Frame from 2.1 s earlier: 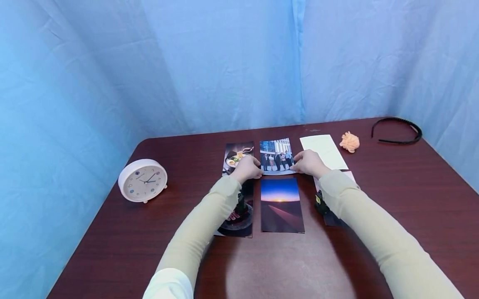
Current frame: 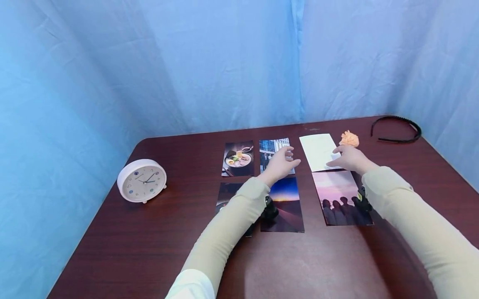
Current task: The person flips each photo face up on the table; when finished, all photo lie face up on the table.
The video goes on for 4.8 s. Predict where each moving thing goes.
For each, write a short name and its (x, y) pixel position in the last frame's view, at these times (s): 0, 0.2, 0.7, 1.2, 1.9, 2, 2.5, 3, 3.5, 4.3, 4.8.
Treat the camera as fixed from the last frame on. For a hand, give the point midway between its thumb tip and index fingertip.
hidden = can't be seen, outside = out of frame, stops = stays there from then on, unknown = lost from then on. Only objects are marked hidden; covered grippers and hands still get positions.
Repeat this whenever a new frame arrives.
family portrait photo with white back: (321, 152) (321, 152) (319, 152) (319, 152) (317, 152) (317, 152) (316, 147) (316, 131) (312, 128) (301, 136) (303, 145)
left hand: (300, 154) (304, 154) (309, 153) (308, 153) (310, 155) (310, 155) (309, 154) (304, 150) (302, 146) (295, 148) (293, 154)
right hand: (334, 158) (333, 159) (331, 160) (330, 159) (328, 163) (328, 163) (327, 159) (338, 140) (327, 145) (326, 146) (328, 154)

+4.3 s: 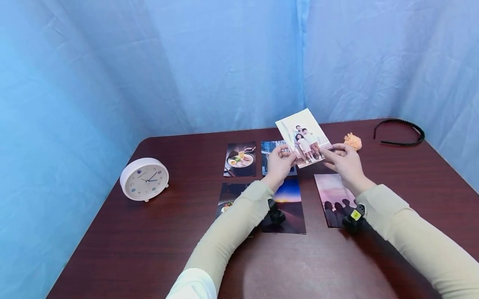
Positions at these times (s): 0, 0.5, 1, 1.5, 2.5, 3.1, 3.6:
family portrait photo with white back: (304, 138) (305, 146) (305, 147) (309, 141) (321, 148) (321, 153) (320, 153)
left hand: (297, 149) (296, 155) (295, 156) (300, 157) (310, 163) stops
right hand: (329, 148) (330, 156) (327, 165) (330, 159) (342, 162) stops

